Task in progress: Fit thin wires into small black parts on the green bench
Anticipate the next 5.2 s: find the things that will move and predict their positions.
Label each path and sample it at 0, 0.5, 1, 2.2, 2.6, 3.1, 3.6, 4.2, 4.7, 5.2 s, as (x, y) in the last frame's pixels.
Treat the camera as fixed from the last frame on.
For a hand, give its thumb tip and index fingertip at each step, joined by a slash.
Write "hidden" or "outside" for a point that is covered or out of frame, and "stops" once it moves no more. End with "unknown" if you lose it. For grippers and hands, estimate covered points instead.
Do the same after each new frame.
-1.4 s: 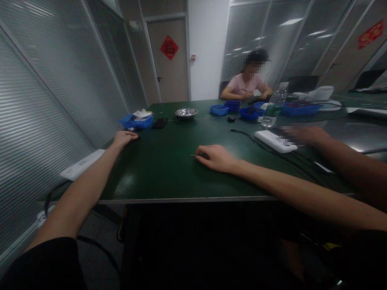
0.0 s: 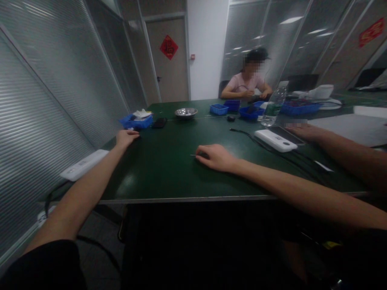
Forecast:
small black plastic part: (139, 136) (139, 137) (144, 138) (188, 156) stops
left hand: (139, 136)/(137, 133) (138, 137)/(137, 134) (143, 139)/(142, 136) (185, 157)/(189, 156) (185, 157)/(189, 155) (185, 157)/(189, 156) (186, 159)/(191, 157) (187, 161)/(191, 159) (189, 161)/(193, 158) (189, 161)/(193, 156)

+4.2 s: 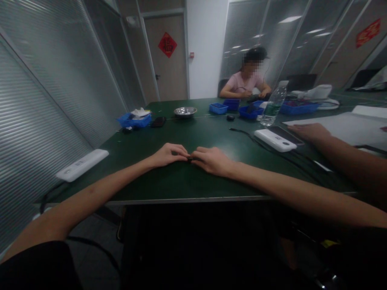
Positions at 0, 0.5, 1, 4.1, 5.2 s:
thin pointed stick tool: hidden hidden hidden (136, 269) (191, 154)
left hand: (187, 161)/(191, 159) (189, 161)/(193, 158) (189, 161)/(193, 155) (137, 136)/(136, 135) (183, 155)/(185, 153)
right hand: (194, 163)/(192, 160) (193, 159)/(192, 156) (195, 157)/(194, 153) (169, 222)/(162, 201) (196, 157)/(191, 155)

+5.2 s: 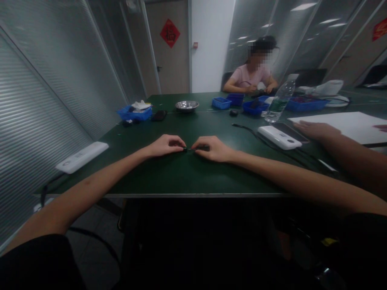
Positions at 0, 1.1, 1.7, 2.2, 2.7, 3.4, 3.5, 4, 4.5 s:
small black plastic part: (185, 150) (189, 148) (167, 137) (133, 130) hidden hidden hidden hidden hidden
small black plastic part: hidden hidden hidden hidden hidden (134, 130) (133, 129) (139, 131) (183, 147)
left hand: (183, 151)/(186, 148) (186, 153)/(190, 147) (165, 138)/(166, 136) (133, 130)/(132, 129) (133, 130)/(132, 129) (133, 131)/(132, 129) (132, 131)/(132, 129) (139, 133)/(139, 129) (180, 149)/(184, 145)

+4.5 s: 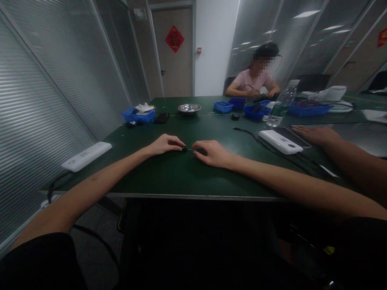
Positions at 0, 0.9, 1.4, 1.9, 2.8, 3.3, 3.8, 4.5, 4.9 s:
small black plastic part: (184, 149) (188, 153) (189, 150) (153, 132) hidden hidden hidden hidden hidden
small black plastic part: hidden hidden hidden hidden (142, 131) (155, 134) (185, 151) stops
left hand: (182, 151)/(186, 147) (186, 155)/(190, 152) (186, 154)/(189, 151) (153, 134)/(153, 132) (141, 132)/(142, 130) (154, 135)/(155, 134) (183, 152)/(187, 150) (183, 152)/(188, 149) (185, 153)/(190, 150)

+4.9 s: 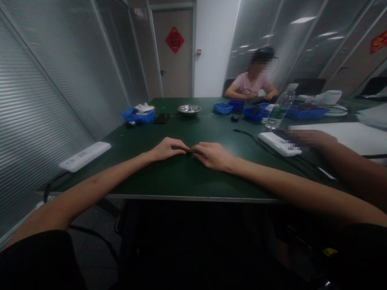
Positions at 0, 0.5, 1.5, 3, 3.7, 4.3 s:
small black plastic part: (188, 152) (189, 153) (188, 153) (184, 150) (138, 126) hidden
left hand: (185, 155)/(191, 151) (185, 155)/(190, 152) (186, 157)/(191, 150) (182, 152)/(187, 149) (140, 132)/(141, 130) (142, 132)/(140, 131)

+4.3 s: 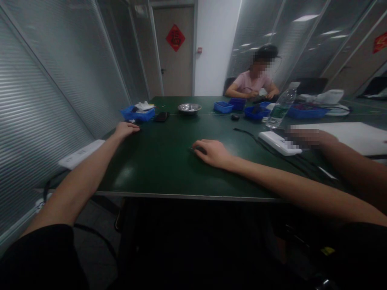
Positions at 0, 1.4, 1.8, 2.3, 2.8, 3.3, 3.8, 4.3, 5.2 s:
small black plastic part: (139, 130) (188, 149) (183, 146) (136, 127) hidden hidden hidden hidden hidden
small black plastic part: hidden hidden hidden hidden hidden (140, 128) (187, 148) stops
left hand: (142, 130)/(140, 128) (185, 152)/(190, 147) (181, 148)/(185, 145) (137, 130)/(137, 126) (137, 130)/(138, 127) (139, 130)/(141, 128) (184, 150)/(189, 145) (183, 150)/(188, 147) (183, 151)/(187, 149)

